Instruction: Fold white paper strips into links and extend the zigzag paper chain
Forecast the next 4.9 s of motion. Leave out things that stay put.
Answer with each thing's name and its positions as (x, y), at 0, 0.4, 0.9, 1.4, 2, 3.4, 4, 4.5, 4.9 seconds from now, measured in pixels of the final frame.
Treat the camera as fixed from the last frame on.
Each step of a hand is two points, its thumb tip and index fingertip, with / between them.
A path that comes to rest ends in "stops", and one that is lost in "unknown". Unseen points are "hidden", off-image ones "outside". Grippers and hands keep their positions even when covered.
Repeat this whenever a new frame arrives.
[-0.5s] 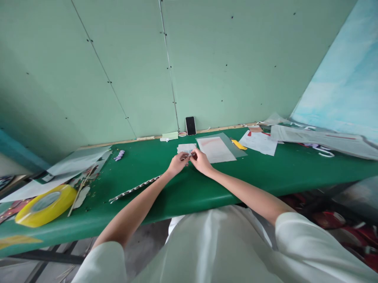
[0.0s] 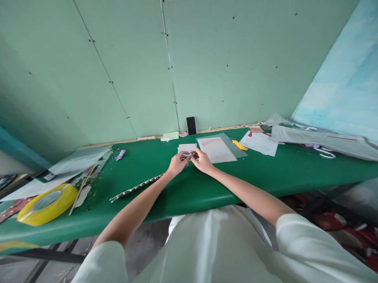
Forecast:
left hand: (192, 157)/(190, 156) (192, 157)/(190, 156) (192, 157)/(190, 156) (191, 158)/(190, 156) (191, 155)/(188, 155) (186, 151)/(186, 148) (187, 152)/(186, 149) (189, 153)/(188, 150) (190, 154)/(188, 150)

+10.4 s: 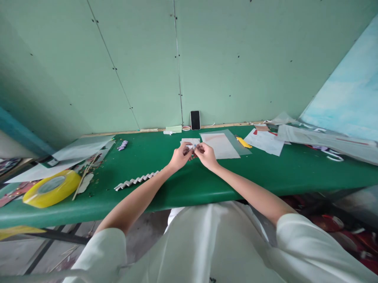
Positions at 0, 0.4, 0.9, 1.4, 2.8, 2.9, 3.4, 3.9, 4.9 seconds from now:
left hand: (194, 150)/(193, 146) (194, 150)/(192, 146) (193, 151)/(193, 147) (191, 148)/(190, 144) (191, 152)/(195, 153) (191, 152)/(196, 153) (192, 151)/(193, 153) (192, 151)/(191, 154) (191, 156)/(191, 156)

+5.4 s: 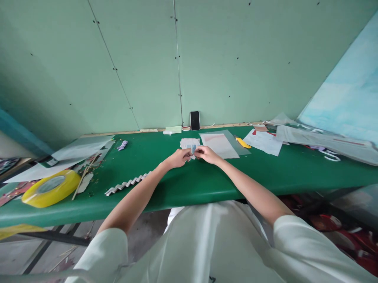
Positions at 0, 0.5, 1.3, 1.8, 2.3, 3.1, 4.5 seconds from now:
white zigzag paper chain: (148, 175) (149, 173) (148, 173) (148, 173) (141, 173) (132, 173) (132, 173)
right hand: (193, 154)/(195, 156) (193, 156)/(195, 159) (191, 159)/(196, 161) (191, 158)/(198, 162) (197, 152)/(197, 151) (198, 147)/(198, 151) (201, 143)/(198, 147)

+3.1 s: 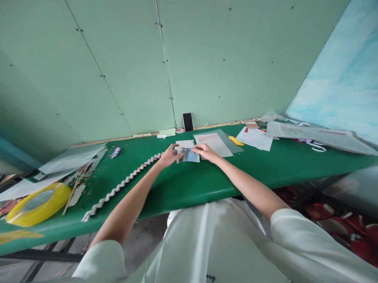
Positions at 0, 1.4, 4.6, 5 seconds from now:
white paper slip with blue-grey print: (188, 155) (188, 152) (185, 146) (186, 147)
right hand: (192, 149)/(193, 153) (195, 145)/(193, 149) (198, 141)/(195, 138) (186, 145)/(190, 154)

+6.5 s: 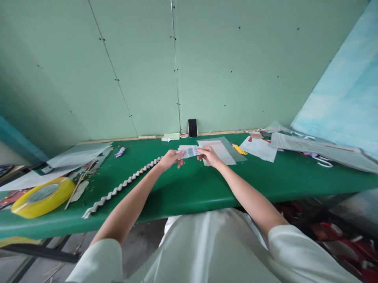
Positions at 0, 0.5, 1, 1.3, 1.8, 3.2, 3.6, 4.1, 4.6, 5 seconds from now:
left hand: (186, 152)/(182, 162) (184, 151)/(187, 149) (184, 155)/(187, 155) (182, 154)/(187, 155) (191, 159)/(191, 164) (195, 157)/(190, 165) (191, 155)/(191, 165) (194, 162)/(193, 165) (194, 160)/(193, 166) (192, 158)/(191, 165)

